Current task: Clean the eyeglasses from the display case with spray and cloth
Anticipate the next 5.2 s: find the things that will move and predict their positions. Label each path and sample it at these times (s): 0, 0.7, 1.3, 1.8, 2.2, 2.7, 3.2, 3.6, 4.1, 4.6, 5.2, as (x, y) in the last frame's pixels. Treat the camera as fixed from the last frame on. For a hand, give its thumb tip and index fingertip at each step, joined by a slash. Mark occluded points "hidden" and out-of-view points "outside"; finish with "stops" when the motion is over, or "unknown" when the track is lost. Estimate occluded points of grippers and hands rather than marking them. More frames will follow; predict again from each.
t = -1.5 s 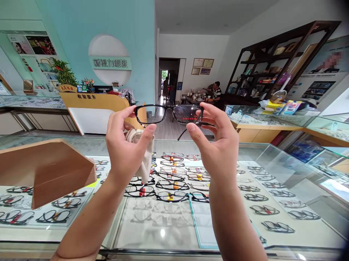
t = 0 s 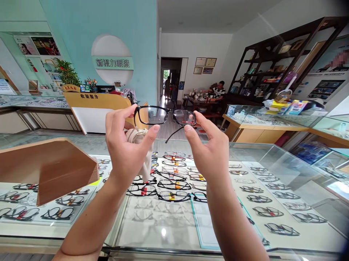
left hand: (157, 126)/(139, 108) (158, 126)/(139, 107) (148, 124)/(135, 107) stops
right hand: (185, 126)/(189, 112) (185, 126)/(187, 113) (186, 126)/(193, 103) (187, 125)/(194, 102) (186, 126)/(193, 102) (186, 126)/(193, 103) (188, 128)/(193, 106) (187, 128)/(192, 108) (182, 129)/(188, 109) (182, 127)/(191, 108) (178, 129)/(191, 107)

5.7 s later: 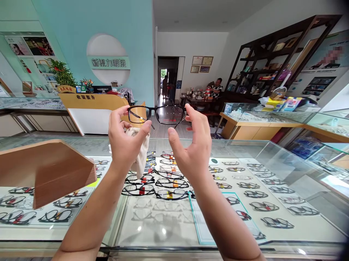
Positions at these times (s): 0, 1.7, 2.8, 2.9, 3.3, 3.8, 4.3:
black-framed eyeglasses: (155, 114) (156, 115) (159, 118) (160, 118) stops
beige cleaning cloth: (140, 152) hidden (149, 148) (150, 148) (152, 149) stops
right hand: (172, 130)/(182, 102) (169, 130)/(185, 101) (194, 120)/(189, 106) (196, 119)/(190, 107) (199, 116)/(190, 107) (195, 113)/(186, 110) (191, 114)/(185, 112)

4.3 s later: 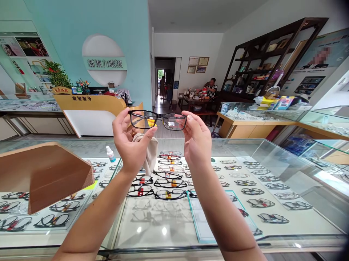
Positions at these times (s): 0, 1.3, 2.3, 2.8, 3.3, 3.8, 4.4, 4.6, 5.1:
black-framed eyeglasses: (160, 120) (164, 139) (159, 124) (158, 123) (184, 148) (195, 147) (194, 157) (193, 159) (192, 159)
beige cleaning cloth: (150, 152) (141, 165) (147, 167) (147, 170) (158, 183) (177, 157) hidden hidden hidden
left hand: (160, 130)/(130, 109) (161, 145)/(153, 107) (158, 130)/(156, 134) (162, 134)/(158, 134) (185, 153)/(181, 156) (195, 149)/(193, 148) (195, 160)/(194, 157) stops
right hand: (187, 115)/(181, 112) (168, 138)/(167, 142) (161, 132)/(157, 132) (165, 140)/(160, 138) (241, 154)/(249, 164) (230, 155)/(237, 162) (224, 156)/(231, 162) stops

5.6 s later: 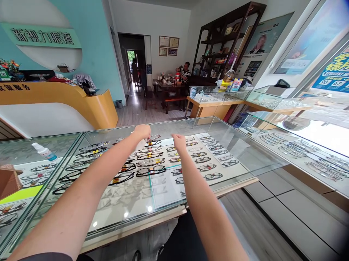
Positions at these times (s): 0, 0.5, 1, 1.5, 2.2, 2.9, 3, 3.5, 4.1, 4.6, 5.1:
clear pink-framed eyeglasses: (153, 138) (153, 137) (151, 128) (127, 119) (68, 109) (53, 107) (54, 108) (75, 110) (81, 112) (47, 101) (60, 104)
beige cleaning cloth: hidden (141, 144) (135, 142) (99, 152) outside outside outside (4, 155) outside outside outside
left hand: (148, 138)/(149, 138) (149, 138)/(150, 137) (148, 129)/(148, 129) (122, 123)/(121, 128) (59, 112)/(69, 118) (59, 110)/(65, 115) (59, 110)/(65, 115) (70, 114)/(76, 118) (77, 117)/(80, 122) (48, 103)/(54, 110) (63, 110)/(69, 115)
right hand: (173, 136)/(178, 140) (172, 136)/(178, 140) (171, 134)/(176, 141) (171, 134)/(173, 137) (94, 118)/(105, 129) (24, 110)/(72, 125) (29, 110)/(72, 126) (105, 100)/(108, 104) (83, 112)/(90, 100) (97, 118)/(94, 103) (55, 125)/(62, 107)

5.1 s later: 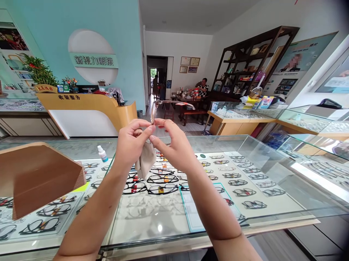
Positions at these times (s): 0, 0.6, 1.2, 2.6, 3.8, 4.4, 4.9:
clear pink-framed eyeglasses: (153, 121) (159, 121) (174, 118) (180, 117) (173, 121) (165, 125) (151, 132)
beige cleaning cloth: (146, 159) (150, 161) (149, 161) (137, 202) (128, 200) stops
small white spray bottle: (103, 154) (103, 154) (103, 154) (103, 154) (107, 136) (130, 131) (129, 133)
left hand: (158, 126)/(153, 129) (156, 125)/(159, 127) (160, 143)/(153, 151) (149, 182)/(142, 190) (116, 138)/(112, 136) (117, 107)/(136, 137) (136, 117)/(136, 137)
right hand: (150, 137)/(151, 123) (155, 132)/(150, 124) (169, 124)/(165, 119) (175, 120)/(168, 119) (172, 125)/(164, 128) (164, 125)/(156, 132) (150, 132)/(143, 139)

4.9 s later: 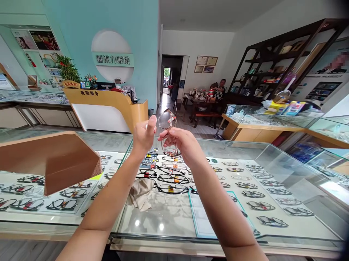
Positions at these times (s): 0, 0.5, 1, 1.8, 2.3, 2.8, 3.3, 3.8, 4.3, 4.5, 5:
clear pink-framed eyeglasses: (169, 130) (173, 127) (175, 126) (178, 126) (175, 127) (178, 127) (177, 127) (182, 125) stops
beige cleaning cloth: (141, 194) (141, 194) (141, 194) (141, 194) (141, 194) (141, 194) (141, 194) (159, 157) (170, 152) (167, 153) (166, 151)
small white spray bottle: (148, 129) (154, 128) (162, 133) (130, 125) (129, 129) (127, 134) (124, 141) stops
left hand: (155, 115)/(152, 134) (157, 116)/(155, 136) (169, 125)/(156, 141) (133, 126)/(133, 125) unknown
right hand: (168, 130)/(160, 137) (174, 125)/(166, 129) (177, 123)/(169, 127) (182, 123)/(175, 127) (179, 124)/(172, 129) (181, 123)/(174, 127) (180, 123)/(174, 128) (186, 121)/(180, 126) (185, 121)/(177, 128) stops

